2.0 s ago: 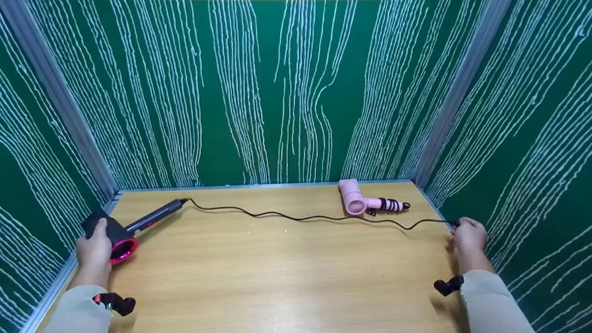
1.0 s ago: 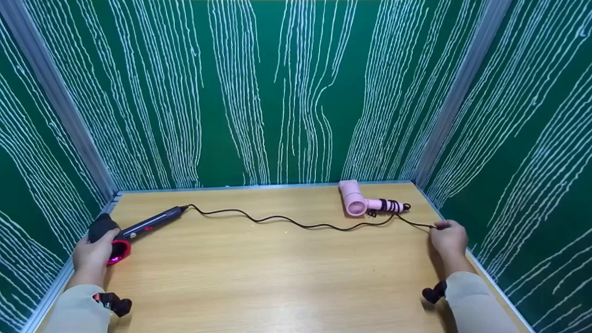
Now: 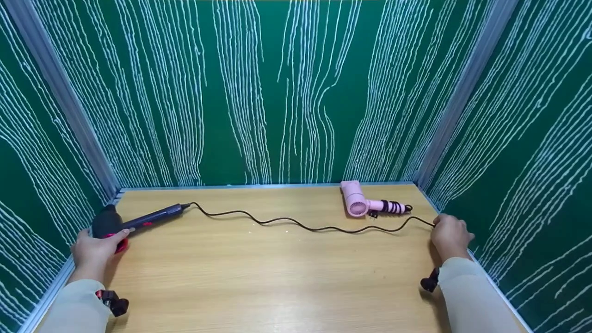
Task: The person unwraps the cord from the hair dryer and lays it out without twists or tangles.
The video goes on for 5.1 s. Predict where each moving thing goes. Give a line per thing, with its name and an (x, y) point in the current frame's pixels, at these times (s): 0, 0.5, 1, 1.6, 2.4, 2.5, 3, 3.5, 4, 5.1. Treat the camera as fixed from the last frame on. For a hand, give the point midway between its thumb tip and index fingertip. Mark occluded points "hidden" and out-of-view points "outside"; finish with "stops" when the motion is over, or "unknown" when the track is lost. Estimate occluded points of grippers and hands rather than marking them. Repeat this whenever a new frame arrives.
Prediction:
pink hair dryer with black cord: (363, 203) (363, 203) (363, 203) (363, 203) (362, 202) (362, 203) (356, 203) (353, 203) (353, 203) (319, 194)
left hand: (116, 229) (118, 226) (122, 217) (202, 202) (299, 213) (305, 216) (325, 229) (345, 241) (345, 243) (299, 215)
right hand: (448, 227) (447, 229) (436, 215) (410, 204) (387, 206) (385, 207) (380, 210) (378, 208) (377, 212) (347, 203)

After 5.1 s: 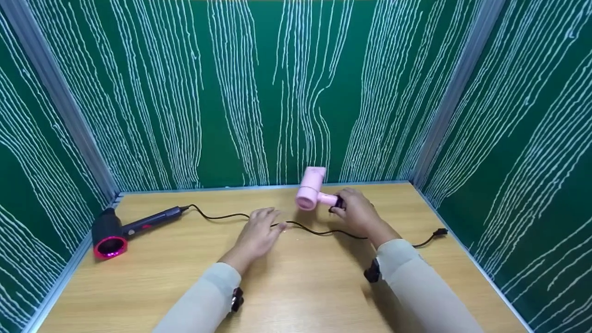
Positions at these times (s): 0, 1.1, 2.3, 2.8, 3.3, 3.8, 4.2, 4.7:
pink hair dryer with black cord: (316, 194) (262, 223) (265, 226) (262, 225) (261, 227) (254, 222) (251, 218) (251, 215)
left hand: (297, 214) (259, 207) (271, 209) (268, 208) (267, 209) (258, 208) (255, 204) (254, 201)
right hand: (344, 202) (295, 225) (298, 221) (294, 213) (296, 202) (295, 207) (292, 220) (292, 234)

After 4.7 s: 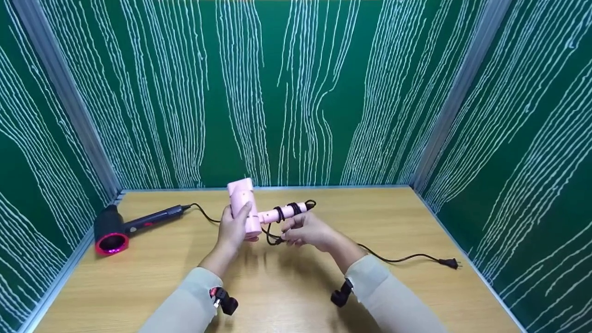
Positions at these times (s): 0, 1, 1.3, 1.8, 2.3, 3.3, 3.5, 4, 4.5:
pink hair dryer with black cord: (253, 215) (261, 221) (263, 227) (261, 230) (256, 227) (248, 217) (246, 216) (249, 215) (257, 219)
left hand: (256, 200) (267, 205) (270, 211) (269, 214) (261, 210) (250, 203) (248, 201) (251, 200) (262, 204)
right hand: (294, 234) (301, 233) (304, 222) (305, 215) (304, 210) (298, 224) (299, 228) (301, 231) (304, 229)

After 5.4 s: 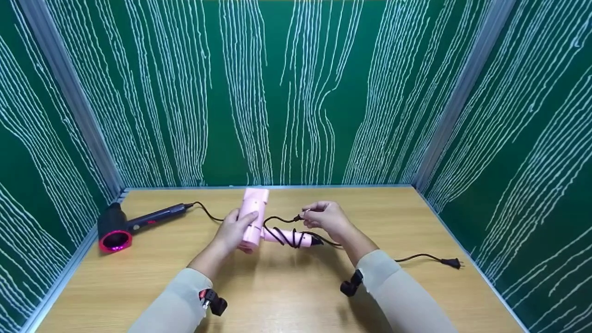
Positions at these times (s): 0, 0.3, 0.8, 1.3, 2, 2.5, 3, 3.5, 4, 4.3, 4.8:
pink hair dryer with black cord: (260, 228) (257, 226) (252, 220) (247, 216) (247, 212) (248, 211) (257, 219) (260, 233) (249, 225) (243, 218) (236, 213)
left hand: (266, 211) (262, 209) (256, 204) (249, 201) (247, 198) (249, 197) (262, 204) (268, 214) (253, 208) (244, 203) (236, 199)
right hand: (314, 211) (314, 209) (311, 210) (310, 216) (310, 224) (310, 227) (312, 229) (314, 221) (313, 214) (312, 213) (315, 216)

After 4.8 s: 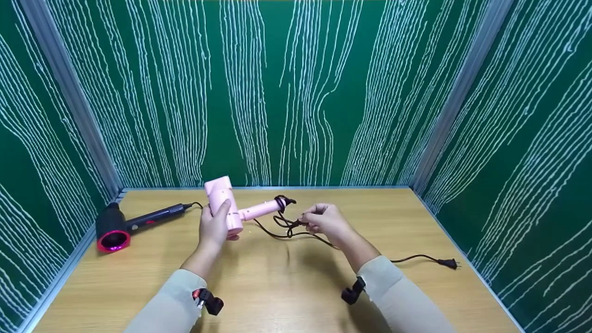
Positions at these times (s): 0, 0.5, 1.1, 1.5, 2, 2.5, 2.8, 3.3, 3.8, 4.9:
right hand: (314, 216) (313, 223) (318, 225) (322, 223) (326, 216) (325, 212) (324, 214) (322, 221) (322, 225) (330, 216)

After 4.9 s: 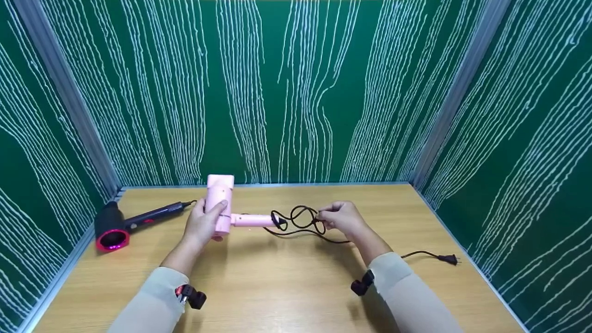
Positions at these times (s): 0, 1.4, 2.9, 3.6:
pink hair dryer with black cord: (228, 215) (215, 204) (231, 210) (226, 216)
left hand: (231, 197) (212, 193) (232, 196) (232, 197)
right hand: (330, 213) (324, 220) (332, 219) (343, 202)

